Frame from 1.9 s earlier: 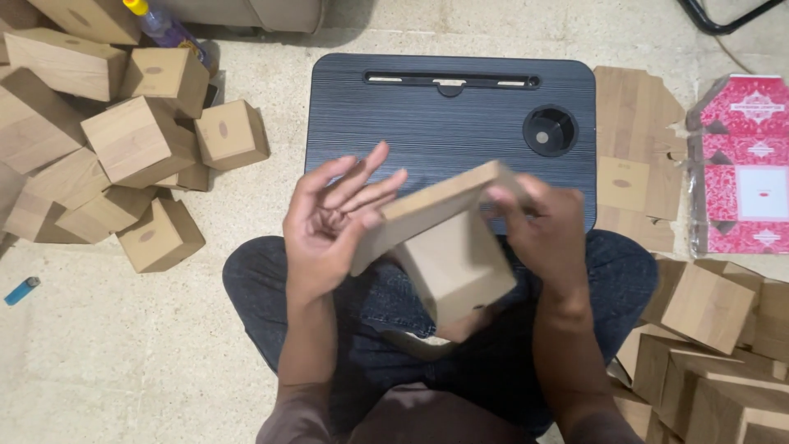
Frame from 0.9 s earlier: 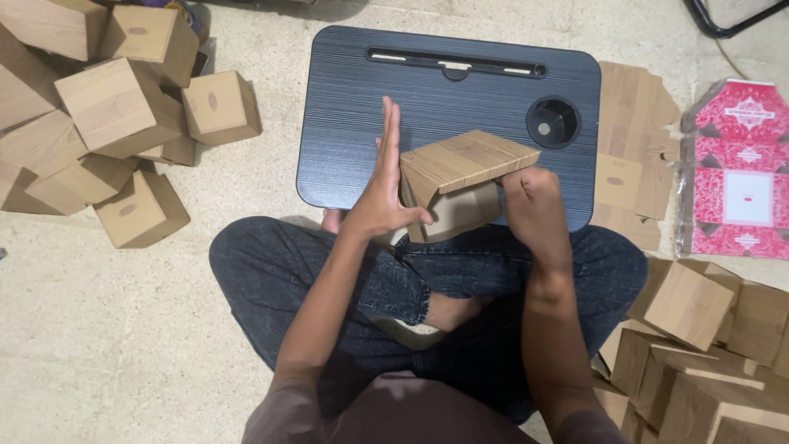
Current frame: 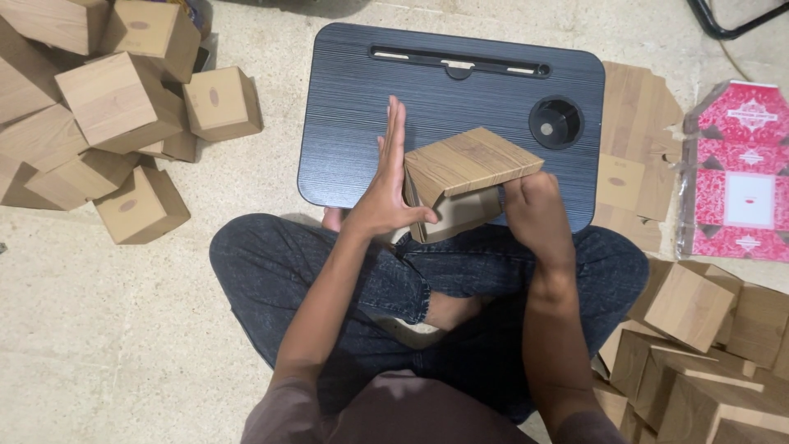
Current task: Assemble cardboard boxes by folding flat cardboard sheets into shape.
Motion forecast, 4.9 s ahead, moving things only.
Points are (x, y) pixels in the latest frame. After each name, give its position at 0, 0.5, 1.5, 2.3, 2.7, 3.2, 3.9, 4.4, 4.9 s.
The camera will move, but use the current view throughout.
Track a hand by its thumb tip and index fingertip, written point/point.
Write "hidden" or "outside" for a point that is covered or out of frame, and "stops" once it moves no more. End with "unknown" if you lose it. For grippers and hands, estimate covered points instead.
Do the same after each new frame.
wood-patterned cardboard box: (466, 183) (468, 180) (466, 177) (456, 175) (460, 172) (456, 179) (454, 176) (451, 169) (460, 169)
left hand: (442, 230)/(404, 106) (441, 243)/(412, 115) (442, 223)/(440, 149) (428, 238)/(428, 149) (436, 240)/(454, 183) (446, 235)/(457, 207) (437, 223)/(453, 183) (429, 177)/(400, 131) (486, 245)/(409, 130)
right hand: (511, 173)/(511, 205) (517, 179)/(511, 206) (505, 173)/(502, 199) (497, 188)/(495, 156) (491, 185)/(511, 118) (474, 233)/(463, 175) (467, 212)/(488, 136) (480, 180)/(486, 146) (512, 169)/(494, 143)

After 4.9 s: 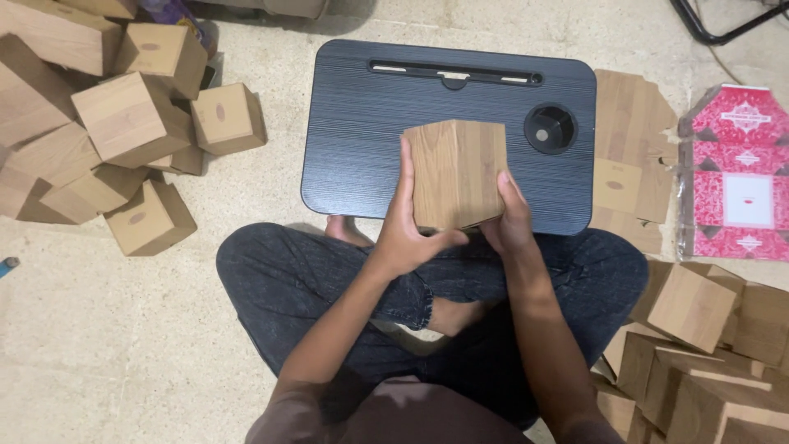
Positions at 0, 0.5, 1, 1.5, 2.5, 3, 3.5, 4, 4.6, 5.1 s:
wood-patterned cardboard box: (455, 174) (458, 176) (500, 195) (640, 248) (738, 325) stops
flat die-cut cardboard sheet: (634, 162) (634, 162) (634, 162) (634, 162) (634, 162) (649, 155) (657, 155) outside (470, 135) (458, 140)
left hand: (479, 244)/(403, 136) (430, 184)/(400, 125) (473, 244)/(475, 185) (651, 269)/(605, 189) (680, 181)/(625, 157) (641, 181)/(597, 173) (669, 186)/(600, 165) (573, 201)/(570, 176) (346, 143)/(324, 120) (344, 147)/(314, 119)
right hand: (505, 172)/(487, 148) (492, 189)/(506, 139) (567, 204)/(521, 161) (747, 332)/(731, 270) (728, 193)/(712, 185) (654, 180)/(695, 203) (702, 189)/(692, 190) (762, 125)/(760, 93) (459, 222)/(448, 199) (455, 224)/(452, 206)

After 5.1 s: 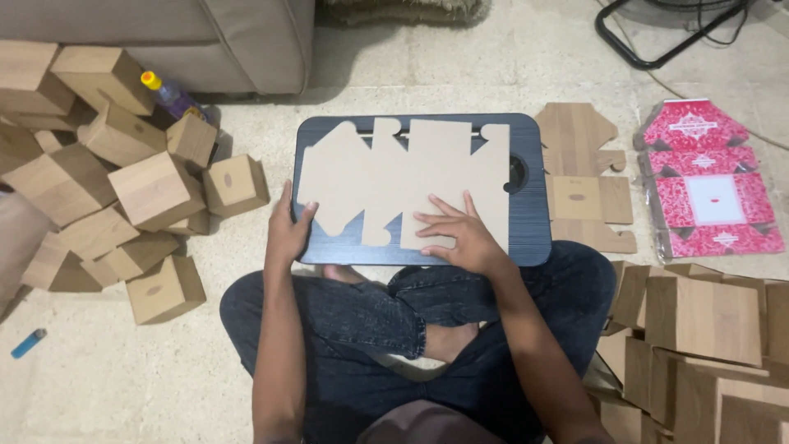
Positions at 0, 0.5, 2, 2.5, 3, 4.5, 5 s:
flat die-cut cardboard sheet: (413, 183) (405, 189) (383, 205) (392, 217) (428, 216) (425, 266) (420, 258)
left hand: (316, 200)/(291, 180) (333, 180)/(320, 157) (292, 210)/(271, 190) (346, 149)/(353, 114) (406, 133)/(397, 75) (411, 205)/(412, 194) (395, 190)/(404, 180)
right hand: (420, 255)/(415, 239) (416, 228)/(416, 191) (466, 203)/(488, 176) (531, 205)/(527, 169) (462, 190)/(464, 172) (420, 197)/(421, 195) (454, 193)/(438, 182)

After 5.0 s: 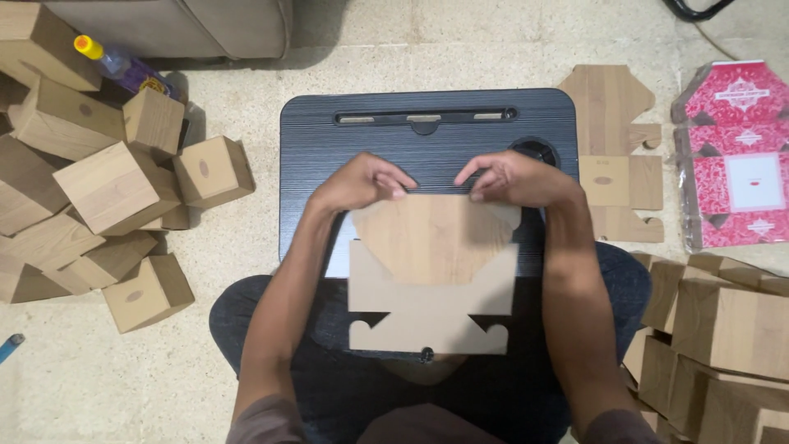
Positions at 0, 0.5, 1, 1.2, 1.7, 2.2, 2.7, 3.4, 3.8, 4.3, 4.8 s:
flat die-cut cardboard sheet: (432, 265) (418, 254) (435, 205) (438, 200) (430, 189) (427, 251) (432, 266) (429, 269) (422, 265) (410, 243) (410, 238)
left hand: (404, 195)/(415, 181) (358, 208)/(384, 159) (370, 202)/(383, 181) (385, 194)/(384, 185) (380, 196)/(376, 184) (386, 226)/(386, 209) (394, 241)/(410, 216) (413, 215)/(417, 214) (380, 208)/(412, 182) (346, 241)/(376, 203) (357, 165)/(339, 138)
right hand: (477, 201)/(456, 184) (451, 203)/(437, 176) (505, 122)/(502, 135) (530, 112)/(506, 129) (471, 199)/(472, 171) (477, 206)/(472, 206) (447, 229)/(447, 229) (436, 212)/(427, 212) (464, 211)/(432, 182) (470, 214)/(452, 201) (479, 164)/(503, 138)

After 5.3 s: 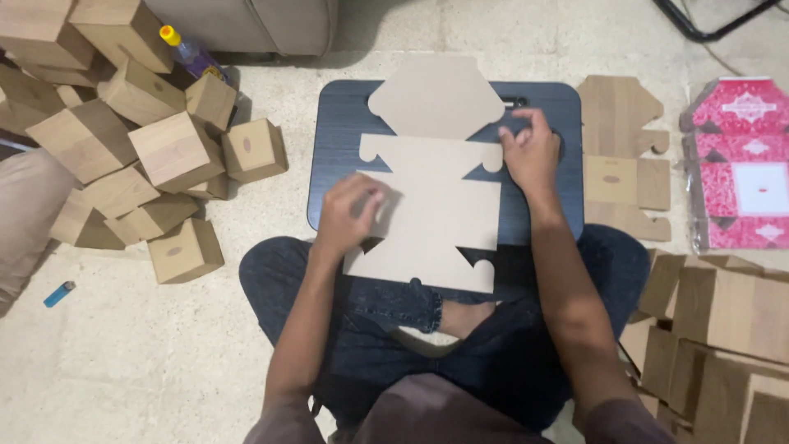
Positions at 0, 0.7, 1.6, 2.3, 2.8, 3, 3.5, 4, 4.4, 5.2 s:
flat die-cut cardboard sheet: (429, 179) (424, 168) (434, 170) (416, 157) (419, 169) (405, 181) (375, 212) (384, 205) (383, 203) (387, 224)
left hand: (386, 194)/(388, 193) (414, 239)/(419, 227) (407, 273)/(413, 247) (410, 240)/(404, 186) (433, 292)/(438, 268) (455, 301)/(454, 270) (452, 179)/(449, 149) (452, 180)/(456, 182) (438, 184)/(453, 180) (391, 204)/(393, 149)
right hand: (503, 134)/(512, 117) (437, 240)/(432, 236) (416, 287)/(420, 240) (460, 250)/(451, 210) (471, 236)/(484, 260) (479, 215)/(496, 234) (465, 186)/(468, 170) (502, 184)/(473, 181) (517, 193)/(479, 181) (470, 175)/(494, 132)

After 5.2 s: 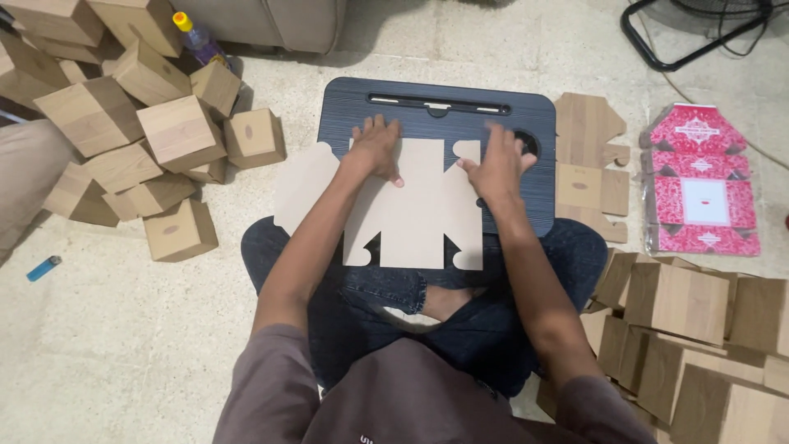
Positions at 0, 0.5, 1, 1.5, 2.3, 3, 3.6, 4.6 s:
flat die-cut cardboard sheet: (388, 203) (389, 202) (390, 195) (392, 204) (413, 213) (414, 209) (416, 202) (437, 190)
left hand: (394, 185)/(397, 137) (393, 167)/(399, 157) (385, 195)/(400, 177) (364, 187)/(368, 140) (383, 178)/(387, 175) (369, 188)/(379, 184) (350, 184)/(332, 158) (355, 169)/(357, 169)
right hand: (464, 164)/(487, 127) (428, 158)/(424, 166) (421, 203)/(413, 153) (429, 192)/(422, 167) (404, 180)/(398, 159) (422, 186)/(403, 179) (406, 167)/(412, 169) (389, 171)/(388, 167)

